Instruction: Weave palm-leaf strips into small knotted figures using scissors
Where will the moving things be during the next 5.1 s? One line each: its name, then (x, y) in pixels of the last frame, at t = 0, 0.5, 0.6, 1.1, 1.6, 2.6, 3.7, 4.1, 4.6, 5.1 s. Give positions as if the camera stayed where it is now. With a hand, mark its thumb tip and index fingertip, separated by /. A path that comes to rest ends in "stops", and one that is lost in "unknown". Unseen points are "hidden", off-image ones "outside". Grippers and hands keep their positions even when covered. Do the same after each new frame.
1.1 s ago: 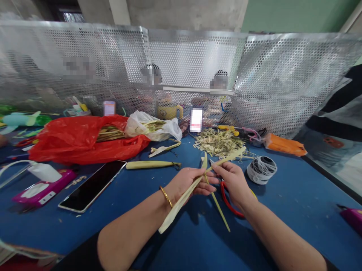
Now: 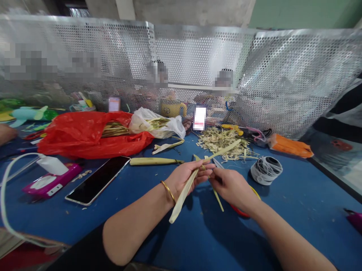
pale green palm-leaf strips: (203, 165) (214, 179) (215, 179) (210, 181) (196, 164) (208, 169) (204, 165) (209, 172) (211, 171) (212, 170)
left hand: (204, 161)/(211, 163) (222, 178)/(225, 187) (224, 181)/(225, 190) (214, 176)/(220, 185) (198, 159)/(207, 161) (211, 162)/(213, 168) (208, 162)/(209, 170) (215, 169)/(214, 179) (214, 167)/(208, 176) (213, 166)/(212, 171)
right hand: (214, 179)/(215, 185) (213, 165)/(221, 184) (210, 169)/(212, 180) (218, 170)/(218, 176) (205, 187)/(205, 195) (214, 167)/(218, 176) (211, 177)/(204, 175) (215, 168)/(215, 176) (214, 167)/(219, 179) (215, 167)/(217, 178)

